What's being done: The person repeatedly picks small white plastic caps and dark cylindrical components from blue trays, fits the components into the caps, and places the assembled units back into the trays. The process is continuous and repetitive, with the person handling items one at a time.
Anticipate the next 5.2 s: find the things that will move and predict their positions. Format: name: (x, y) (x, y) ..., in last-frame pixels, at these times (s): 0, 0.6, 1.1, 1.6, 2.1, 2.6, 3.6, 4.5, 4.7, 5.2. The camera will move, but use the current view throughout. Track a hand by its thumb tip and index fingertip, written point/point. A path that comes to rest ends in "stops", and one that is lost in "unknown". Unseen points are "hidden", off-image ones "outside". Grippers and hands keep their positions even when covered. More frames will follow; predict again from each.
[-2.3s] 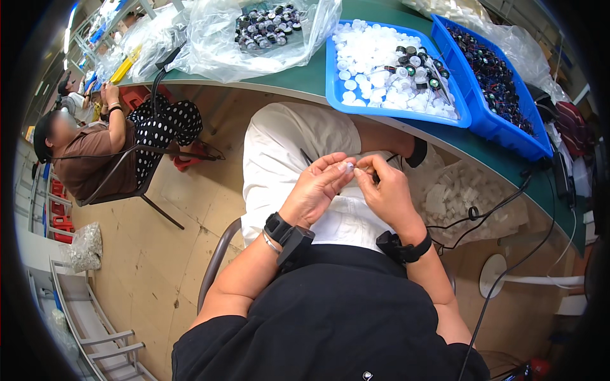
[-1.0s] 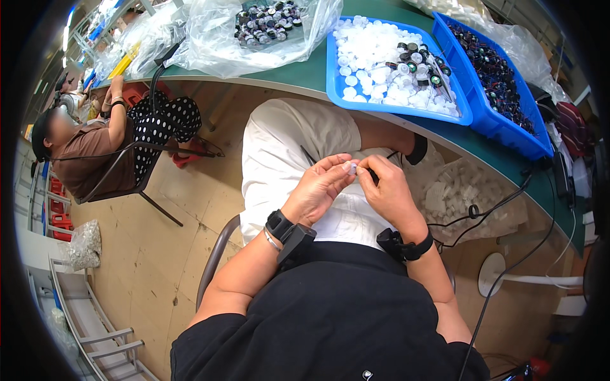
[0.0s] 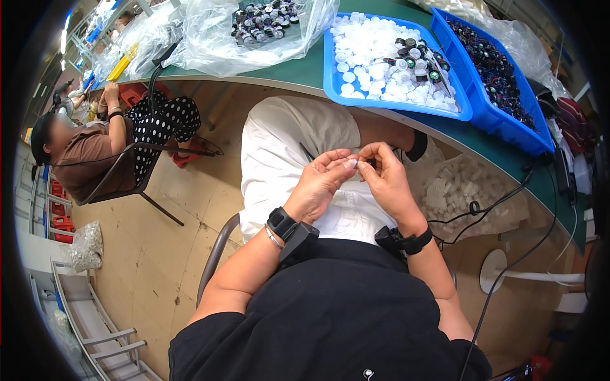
black cylindrical wired component: (372, 164) hidden hidden hidden (358, 169) (358, 162) (358, 158) hidden hidden hidden
left hand: (349, 162)/(348, 152) (355, 168)/(348, 147) (362, 177)/(350, 141) (360, 173)/(347, 143) (355, 166)/(359, 162) (358, 172)/(358, 159) (348, 157)/(359, 159) (286, 12)/(276, 1) (374, 72)/(372, 63) (377, 64)/(374, 56)
right hand: (362, 162)/(363, 156) (360, 163)/(358, 155) (360, 163)/(364, 165) (357, 164)/(358, 161) (365, 158)/(367, 162) (368, 153)/(367, 160) (366, 150)/(359, 151) (438, 65)/(439, 61) (433, 72)/(440, 72) (443, 55)/(445, 50)

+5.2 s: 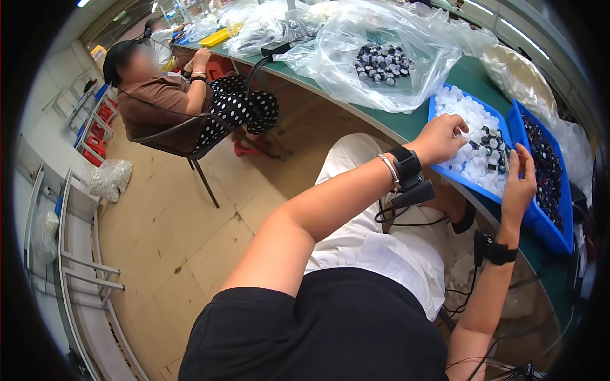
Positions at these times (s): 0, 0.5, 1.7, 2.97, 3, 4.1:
left hand: (463, 142)/(463, 134) (462, 162)/(465, 157) (403, 207)/(413, 205) stops
right hand: (514, 152)/(516, 147) (498, 176)/(496, 171) (423, 220)/(424, 217) (422, 221)/(426, 222) stops

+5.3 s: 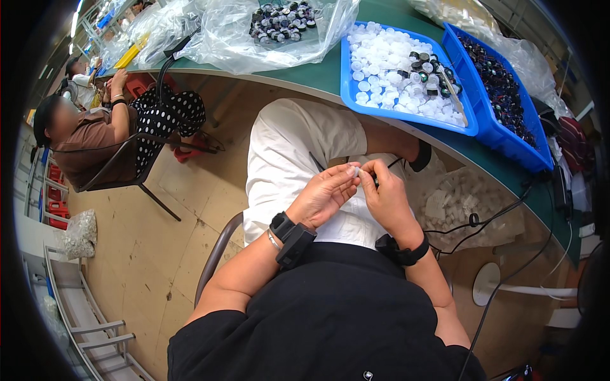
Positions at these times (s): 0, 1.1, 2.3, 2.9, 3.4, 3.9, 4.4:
white plastic cap: (356, 171) (354, 170) (357, 173) (367, 174) stops
black cylindrical wired component: (375, 178) (379, 182) hidden (361, 176) (362, 171) stops
left hand: (349, 168)/(358, 165) (346, 163)/(357, 167) (358, 179)/(356, 163) (361, 178)/(364, 169) stops
right hand: (363, 174)/(367, 173) (362, 179)/(365, 180) (364, 175)/(366, 169) (370, 166)/(372, 166) stops

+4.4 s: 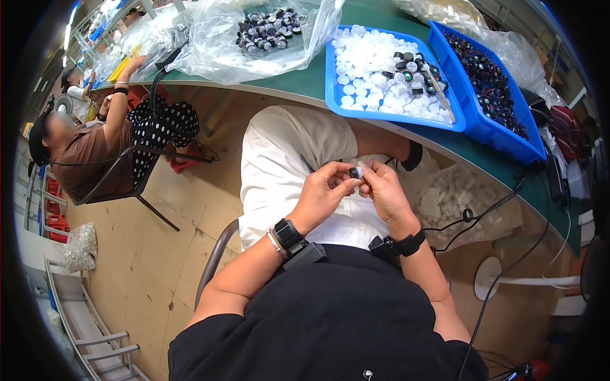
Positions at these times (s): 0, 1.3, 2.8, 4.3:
left hand: (354, 181)/(353, 170) (339, 167)/(354, 173) (376, 101)/(375, 90) (335, 160)/(349, 159)
right hand: (362, 163)/(359, 172) (345, 178)/(347, 164) (420, 63)/(422, 60) (363, 170)/(367, 171)

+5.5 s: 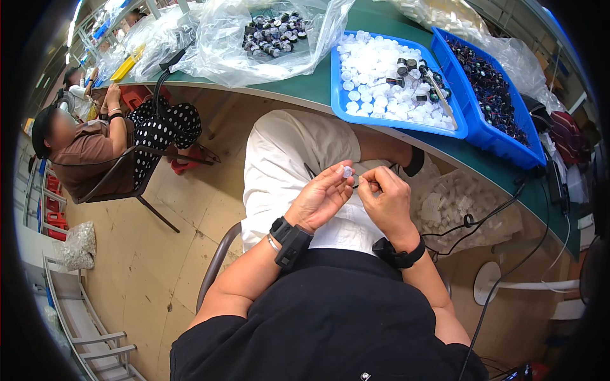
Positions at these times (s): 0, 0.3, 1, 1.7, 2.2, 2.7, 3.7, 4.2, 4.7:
left hand: (339, 169)/(349, 162) (340, 170)/(351, 165) (343, 173)/(354, 168) (344, 173)/(353, 169) (342, 172)/(350, 168) (340, 168)/(351, 174) stops

